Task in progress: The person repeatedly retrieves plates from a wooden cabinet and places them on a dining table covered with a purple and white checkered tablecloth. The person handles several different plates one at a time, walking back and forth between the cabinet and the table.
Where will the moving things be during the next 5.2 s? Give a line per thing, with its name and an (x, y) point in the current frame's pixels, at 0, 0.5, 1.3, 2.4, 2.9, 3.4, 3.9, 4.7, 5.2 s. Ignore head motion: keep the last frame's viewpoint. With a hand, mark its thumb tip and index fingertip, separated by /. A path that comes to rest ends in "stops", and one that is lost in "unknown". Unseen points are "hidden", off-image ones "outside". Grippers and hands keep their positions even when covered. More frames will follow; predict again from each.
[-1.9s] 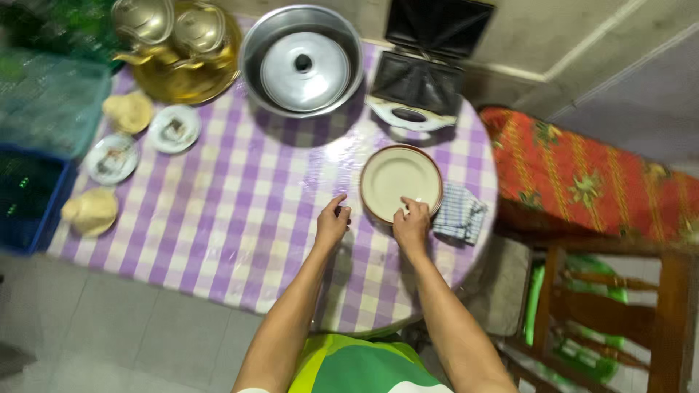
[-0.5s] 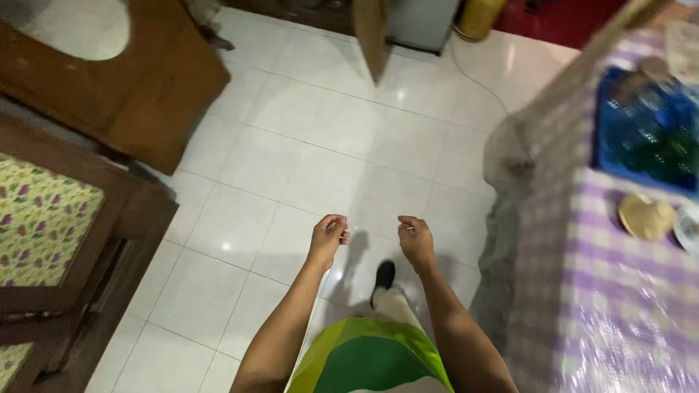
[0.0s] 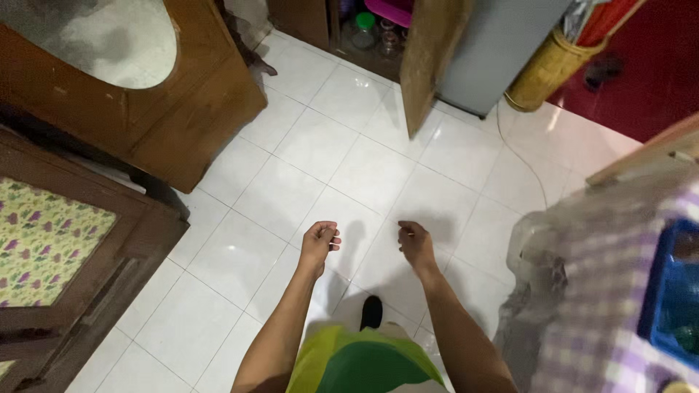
left hand: (333, 226)/(335, 226) (310, 138)/(314, 141) (330, 24)/(332, 22) outside outside/(366, 2) (368, 2)/(362, 2) outside outside (451, 61)/(475, 61)
right hand: (403, 231)/(399, 224) (376, 147)/(373, 143) (387, 28)/(384, 27) outside outside/(405, 5) outside outside (436, 10)/(440, 13) (464, 108)/(468, 111)

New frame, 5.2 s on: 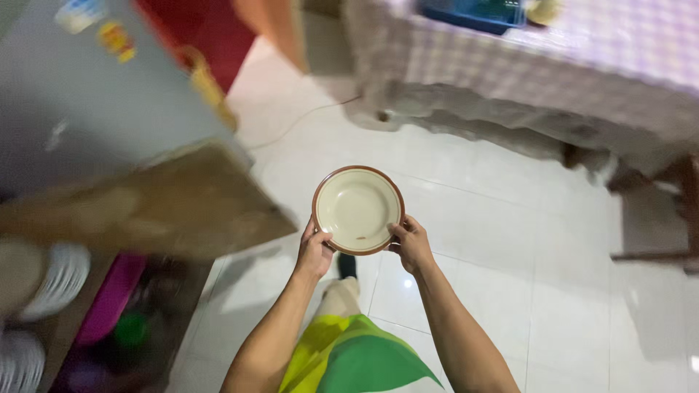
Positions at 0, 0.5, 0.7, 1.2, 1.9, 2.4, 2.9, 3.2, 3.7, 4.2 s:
cream plate with brown rim: (358, 210) (528, 188) (582, 176) outside outside outside outside outside outside outside
left hand: (329, 237)/(326, 207) (451, 208)/(456, 183) (491, 194)/(495, 171) (608, 172)/(612, 155) outside outside outside outside outside outside
right hand: (391, 224)/(389, 219) (512, 229)/(513, 222) (556, 224)/(557, 218) (672, 213)/(672, 207) outside outside outside outside outside outside

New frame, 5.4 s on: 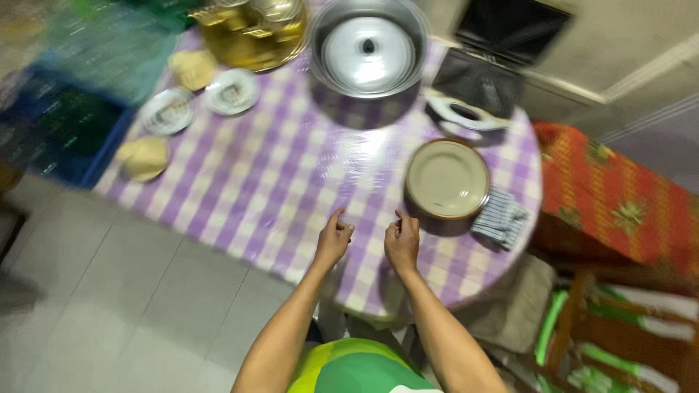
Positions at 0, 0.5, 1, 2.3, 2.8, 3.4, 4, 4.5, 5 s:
left hand: (353, 227)/(343, 208) (204, 323)/(198, 312) outside outside outside outside outside outside outside
right hand: (394, 224)/(397, 211) (250, 289)/(245, 281) (113, 388)/(104, 385) outside outside outside outside outside outside

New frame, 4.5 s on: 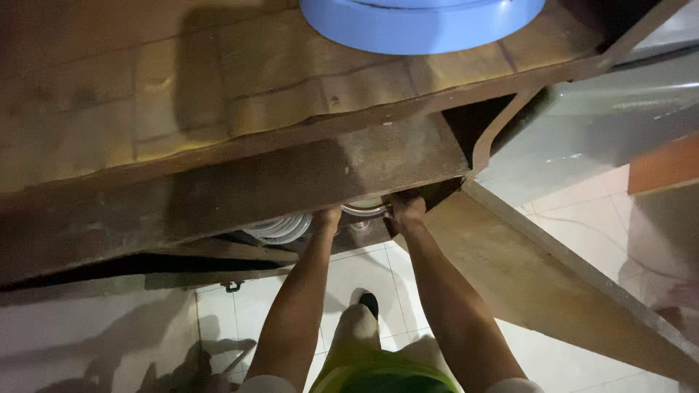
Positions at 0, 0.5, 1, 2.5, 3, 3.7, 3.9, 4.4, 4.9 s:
cream plate with brown rim: (365, 203) (370, 200) (470, 278) outside outside outside outside hidden hidden
left hand: (336, 188)/(326, 183) (333, 205)/(327, 190) (370, 228)/(365, 213) outside outside outside outside outside outside
right hand: (389, 192)/(393, 194) (391, 195)/(400, 193) (443, 254)/(451, 257) outside outside outside outside outside outside

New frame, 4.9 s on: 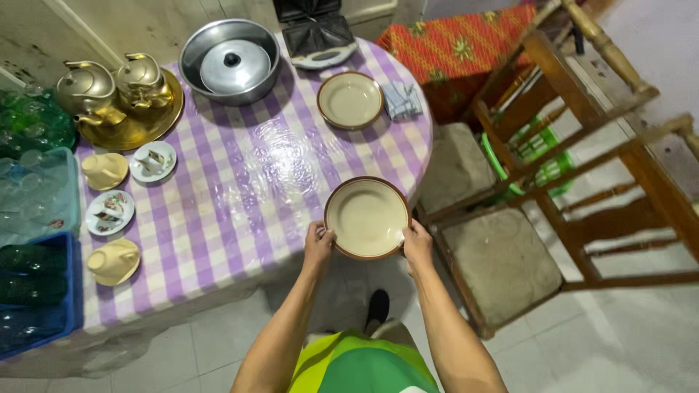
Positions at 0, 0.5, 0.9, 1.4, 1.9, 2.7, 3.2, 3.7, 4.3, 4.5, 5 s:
cream plate with brown rim: (367, 217) (361, 162) (355, 128) (351, 110) (344, 106) (334, 97) (334, 97) (334, 97) hidden hidden hidden
left hand: (331, 231)/(329, 226) (331, 181)/(327, 178) (326, 144)/(323, 141) (322, 126)/(317, 120) (318, 124)/(311, 119) (316, 137)/(305, 135) (275, 207)/(270, 207) (262, 359)/(256, 357) outside outside outside
right hand: (404, 227)/(404, 215) (397, 168)/(393, 160) (389, 136)/(386, 130) (381, 118)/(380, 113) (374, 112)/(375, 105) (358, 105)/(359, 92) (290, 159)/(284, 157) (265, 295)/(256, 296) outside outside outside

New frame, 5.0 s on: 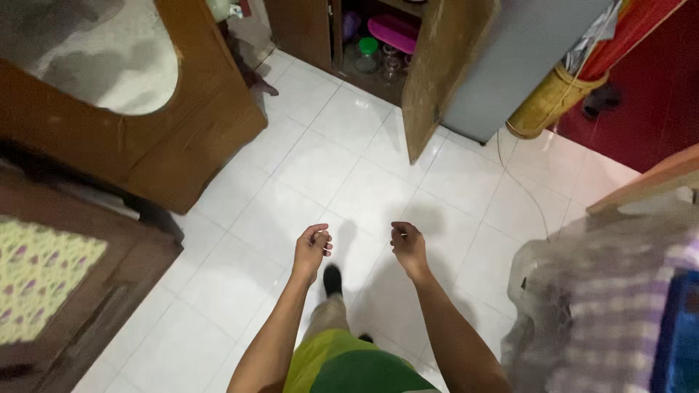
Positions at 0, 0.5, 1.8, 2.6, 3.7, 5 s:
cream plate with dark brown rim: hidden outside outside (383, 14) outside (494, 190)
left hand: (326, 234)/(328, 228) (304, 140)/(309, 136) (358, 18)/(359, 17) (366, 22)/(361, 31) (370, 7)/(372, 8) (488, 180)/(497, 191)
right hand: (395, 231)/(393, 226) (369, 147)/(369, 147) (399, 20)/(398, 25) (400, 20)/(401, 25) (411, 10)/(418, 9) (460, 240)/(466, 248)

